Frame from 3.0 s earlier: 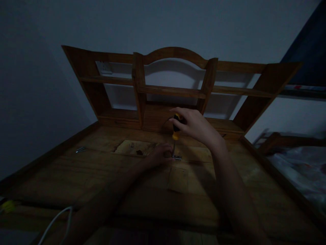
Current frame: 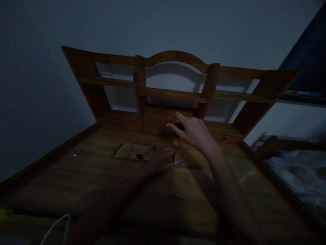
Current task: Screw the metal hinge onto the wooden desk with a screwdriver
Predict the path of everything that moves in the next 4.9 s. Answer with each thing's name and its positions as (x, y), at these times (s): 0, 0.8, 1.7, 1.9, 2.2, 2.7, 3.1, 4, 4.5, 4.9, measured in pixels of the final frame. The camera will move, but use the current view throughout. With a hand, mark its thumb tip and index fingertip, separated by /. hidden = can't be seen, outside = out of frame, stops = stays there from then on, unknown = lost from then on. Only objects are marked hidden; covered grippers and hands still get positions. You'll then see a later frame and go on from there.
right hand: (170, 125)/(173, 120) (177, 125)/(173, 114) (181, 129)/(174, 118) (176, 127)/(173, 118) (178, 129)/(171, 116) (178, 128)/(173, 114) (178, 128)/(175, 116) (175, 126)/(176, 121) (174, 124)/(176, 121) (178, 123)/(176, 120)

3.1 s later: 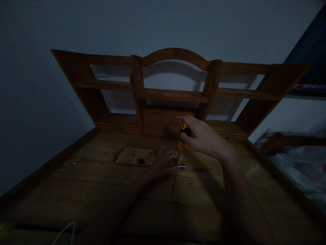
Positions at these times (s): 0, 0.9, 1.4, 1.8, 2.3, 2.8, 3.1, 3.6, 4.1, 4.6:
right hand: (180, 133)/(176, 120) (177, 131)/(177, 125) (176, 129)/(178, 125) (180, 129)/(178, 125) (181, 129)/(175, 125) (181, 129)/(175, 123) (180, 130)/(179, 124) (179, 130)/(181, 127) (179, 128)/(185, 127) (179, 129)/(186, 127)

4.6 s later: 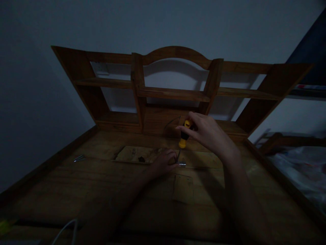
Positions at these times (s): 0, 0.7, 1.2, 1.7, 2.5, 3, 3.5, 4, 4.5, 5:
right hand: (180, 127)/(187, 126) (184, 128)/(182, 126) (183, 130)/(178, 122) (186, 131)/(179, 123) (184, 131)/(181, 125) (186, 131)/(181, 123) (186, 131)/(182, 125) (185, 132)/(181, 125) (186, 131)/(181, 124) (185, 131)/(180, 120)

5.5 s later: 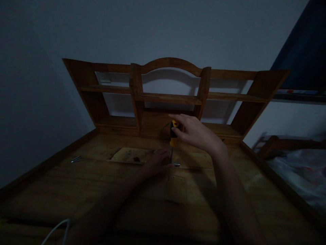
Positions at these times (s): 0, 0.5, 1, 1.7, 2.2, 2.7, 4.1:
left hand: (174, 165)/(171, 162) (174, 165)/(171, 162) (173, 165)/(171, 162) (173, 165)/(171, 161) (171, 167)/(171, 158) (168, 168)/(172, 157) unknown
right hand: (173, 128)/(169, 118) (172, 127)/(169, 120) (172, 128)/(170, 120) (168, 126)/(173, 124) (169, 127)/(171, 121) (169, 126)/(173, 122) (170, 128)/(167, 120)

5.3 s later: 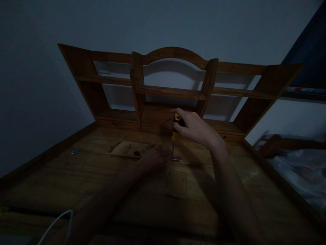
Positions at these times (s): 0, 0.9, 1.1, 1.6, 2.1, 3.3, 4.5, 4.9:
yellow and black screwdriver: (175, 134) (174, 133) (174, 133) (178, 134) (176, 133) (176, 134) (179, 133) (182, 125)
right hand: (175, 123)/(171, 114) (171, 122)/(173, 116) (172, 124)/(170, 113) (173, 124)/(175, 116) (175, 122)/(171, 111) (171, 123)/(172, 116) (178, 122)/(173, 117) (183, 112)/(182, 104)

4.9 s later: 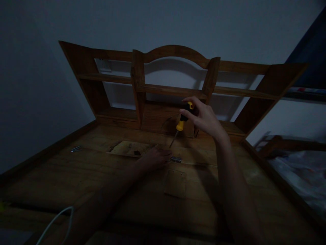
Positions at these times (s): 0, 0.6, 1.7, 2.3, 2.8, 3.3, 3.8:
yellow and black screwdriver: (181, 124) (194, 111) (201, 111) (201, 111) (201, 111) (198, 112) (199, 113)
left hand: (169, 161)/(173, 157) (170, 160)/(174, 157) (168, 157)/(170, 155) (168, 158)/(169, 155) (172, 158)/(171, 156) stops
right hand: (183, 111)/(183, 103) (195, 100)/(199, 90) (205, 98)/(209, 85) (203, 99)/(207, 85) (204, 98)/(207, 86) (200, 100)/(202, 88) (200, 101)/(202, 88)

